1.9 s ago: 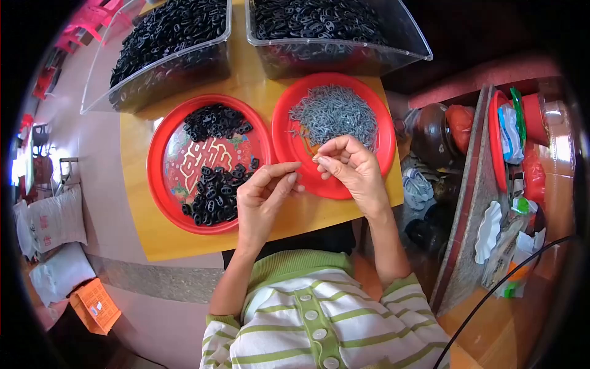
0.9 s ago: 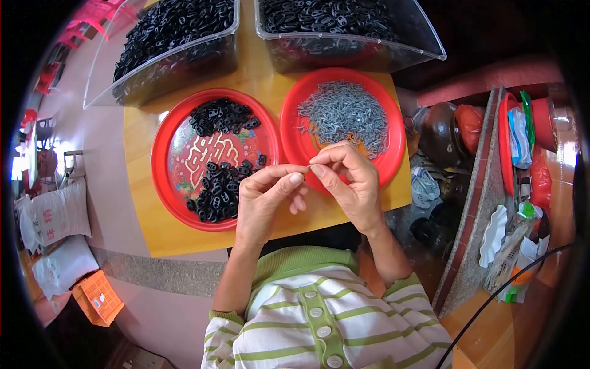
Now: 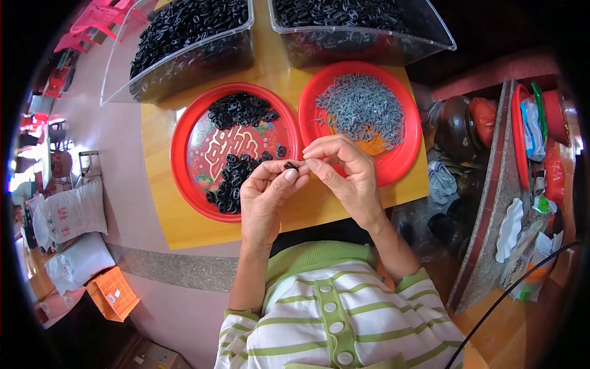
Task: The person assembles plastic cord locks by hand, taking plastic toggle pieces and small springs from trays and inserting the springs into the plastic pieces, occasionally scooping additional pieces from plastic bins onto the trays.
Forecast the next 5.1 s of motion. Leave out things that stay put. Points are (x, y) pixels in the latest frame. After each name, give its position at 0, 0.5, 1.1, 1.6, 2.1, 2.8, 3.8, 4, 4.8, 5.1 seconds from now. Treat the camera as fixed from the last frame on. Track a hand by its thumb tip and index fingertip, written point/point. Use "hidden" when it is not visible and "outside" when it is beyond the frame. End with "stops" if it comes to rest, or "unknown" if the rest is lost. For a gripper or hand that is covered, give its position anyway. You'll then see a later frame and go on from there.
small black plastic cord lock plunger: (291, 167) (290, 167) (285, 172) (270, 190) (267, 203) (257, 180) (267, 168) (268, 169) stops
small metal spring: (301, 164) (297, 166) (291, 171) (275, 189) (275, 203) hidden hidden hidden hidden hidden
black oval cord lock housing: hidden hidden hidden hidden hidden (259, 160) (270, 163) (274, 162) (281, 161) (277, 165)
left hand: (288, 170)/(291, 160) (284, 170)/(290, 164) (280, 174)/(286, 172) (269, 194)/(273, 187) (268, 209)/(268, 205) (250, 184)/(254, 183) (260, 171)/(264, 169) (260, 173)/(262, 172) stops
right hand: (315, 162)/(312, 158) (306, 166)/(305, 160) (300, 175)/(297, 163) (283, 189)/(281, 185) (243, 161)/(246, 152) (266, 160)/(261, 152) (278, 162)/(272, 152) (280, 162)/(274, 154) (288, 165)/(285, 151) (287, 171)/(282, 153)

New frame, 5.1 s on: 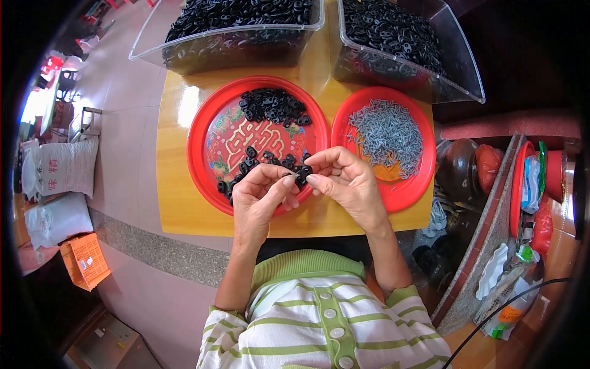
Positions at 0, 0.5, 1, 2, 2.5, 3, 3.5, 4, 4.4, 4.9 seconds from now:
small black plastic cord lock plunger: (296, 176) (298, 178) (297, 174) (303, 172) (306, 188) (316, 205) hidden hidden hidden hidden
black oval cord lock housing: (305, 172) (305, 173) (303, 172) (306, 173) (308, 188) (318, 205) hidden hidden hidden hidden
small black plastic cord lock plunger: hidden hidden hidden hidden hidden hidden hidden hidden (310, 201) (336, 226)
left hand: (288, 177)/(290, 177) (290, 180)/(292, 179) (293, 177)/(298, 174) (294, 175)/(298, 167) (303, 196)/(299, 174) (311, 210)/(307, 199) (262, 161)/(267, 149) (266, 158)/(266, 151) (311, 204)/(307, 198) (334, 227)/(334, 220)
right hand: (314, 179)/(312, 161) (315, 178)/(307, 164) (315, 174)/(307, 164) (309, 186)/(311, 164) (311, 203)/(313, 182) (315, 215)/(321, 202) (432, 60)/(434, 46) (362, 146)/(364, 142) (353, 147)/(359, 146) (371, 167)/(373, 165)

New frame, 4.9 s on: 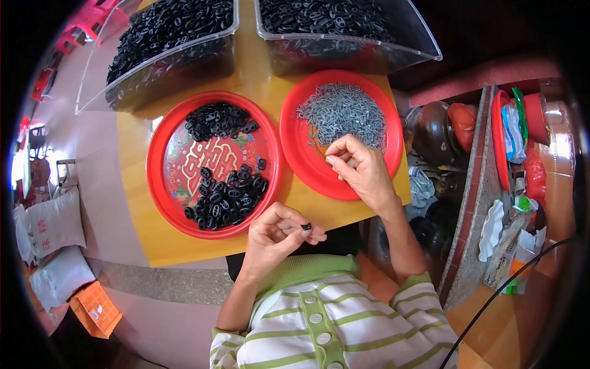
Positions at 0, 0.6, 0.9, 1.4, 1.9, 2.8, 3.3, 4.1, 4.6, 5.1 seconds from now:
small black plastic cord lock plunger: (306, 227) (294, 202) (279, 196) (270, 195) (268, 192) (265, 190) (248, 204) (247, 204) (248, 179) (251, 178)
small metal spring: (326, 159) (313, 189) (288, 195) (277, 191) (274, 190) (269, 187) (252, 204) (253, 203) hidden hidden
black oval cord lock housing: hidden hidden hidden hidden hidden hidden hidden (226, 165) (252, 170) (253, 172)
left hand: (305, 229)/(302, 222) (289, 202)/(292, 196) (276, 199)/(281, 191) (263, 198)/(264, 183) (262, 197)/(266, 189) (258, 195)/(262, 187) (248, 209)/(249, 204) (245, 209)/(246, 205) (241, 185)/(243, 181) (247, 184)/(248, 178)
right hand: (331, 157)/(334, 155) (322, 187)/(319, 181) (298, 197)/(294, 192) (289, 193)/(285, 187) (284, 189)/(279, 184) (280, 186)/(274, 181) (259, 192)/(253, 192) (231, 169)/(227, 159) (262, 172)/(254, 161) (265, 176)/(257, 163)

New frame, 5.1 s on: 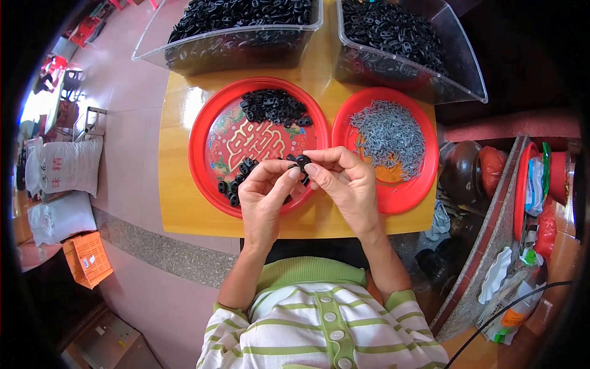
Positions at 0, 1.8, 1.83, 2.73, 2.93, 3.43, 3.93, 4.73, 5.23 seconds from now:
small black plastic cord lock plunger: (298, 167) (299, 167) (298, 166) (308, 166) (309, 165) (308, 166) (308, 167) (316, 175) (313, 191)
black oval cord lock housing: (303, 161) (303, 169) (303, 168) (312, 163) (312, 161) (312, 163) (311, 165) (318, 175) (315, 191)
left hand: (292, 171)/(294, 167) (288, 170)/(293, 166) (288, 170)/(293, 166) (300, 170)/(302, 171) (300, 169)/(303, 169) (299, 170)/(304, 171) (300, 170)/(303, 168) (307, 181)/(308, 162) (309, 197)/(304, 188)
right hand: (314, 169)/(309, 155) (306, 181)/(307, 155) (307, 180)/(308, 155) (325, 167)/(321, 159) (327, 166)/(323, 157) (325, 167)/(322, 159) (322, 170)/(319, 160) (319, 192)/(322, 170) (316, 205)/(316, 187)

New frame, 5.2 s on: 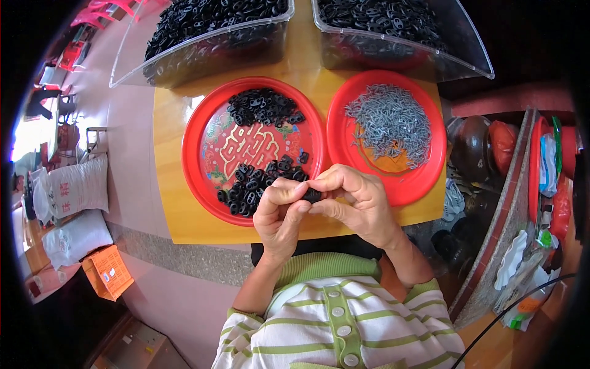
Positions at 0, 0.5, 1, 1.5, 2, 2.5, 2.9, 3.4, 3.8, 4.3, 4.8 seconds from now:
small black plastic cord lock plunger: (311, 195) (372, 81) hidden hidden hidden hidden hidden hidden hidden hidden hidden
black oval cord lock housing: (313, 195) (373, 81) hidden hidden hidden hidden hidden hidden hidden hidden hidden
small black plastic cord lock plunger: hidden hidden hidden hidden (302, 179) (291, 177) (286, 191) (283, 199) (283, 198) (295, 194) (289, 188)
small metal spring: hidden hidden hidden hidden hidden (334, 176) (292, 189) (285, 197) (287, 195) (298, 193) (293, 188)
left hand: (307, 201)/(301, 193) (270, 179)/(256, 156) (289, 166)/(285, 152) (295, 173)/(294, 167) (296, 183)/(297, 170) (290, 181)/(285, 168) (286, 197)/(288, 183) (284, 206)/(288, 195) (285, 203)/(289, 197) (295, 200)/(300, 193) (285, 192)/(292, 184)
right hand: (315, 209)/(313, 190) (375, 98)/(378, 77) (404, 95)/(406, 91) (362, 148)/(364, 148) (364, 157)/(361, 148) (342, 179)/(344, 173) (301, 189)/(299, 183) (292, 196)/(289, 190) (297, 195)/(292, 189) (307, 194)/(300, 189) (302, 188)/(303, 181)

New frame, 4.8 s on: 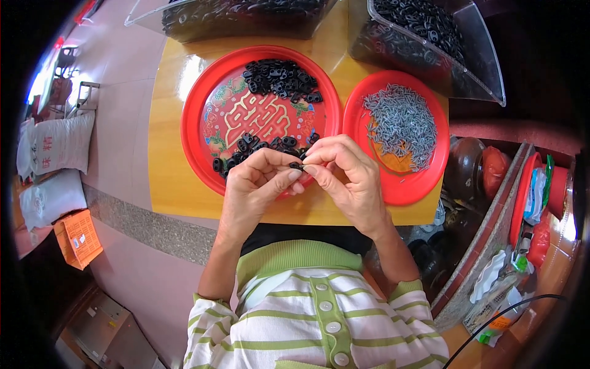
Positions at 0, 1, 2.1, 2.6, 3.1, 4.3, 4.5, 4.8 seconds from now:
small black plastic cord lock plunger: (296, 166) (302, 164) (300, 176) (293, 149) (302, 147) (303, 143) (309, 145) (310, 158)
black oval cord lock housing: hidden hidden (290, 136) (314, 139) (311, 144) (307, 144) (312, 145) (312, 159)
left hand: (292, 170)/(300, 163) (294, 169)/(300, 157) (294, 178)/(300, 166) (288, 152)/(293, 142) (296, 153)/(302, 141) (290, 144)/(297, 139) (298, 148)/(303, 133) (305, 168)/(302, 142)
right hand: (313, 167)/(315, 161) (316, 168)/(320, 158) (301, 144)/(296, 134) (325, 139)/(316, 130) (324, 150)/(316, 136) (313, 159)/(320, 130) (316, 162)/(322, 138) (317, 174)/(319, 150)

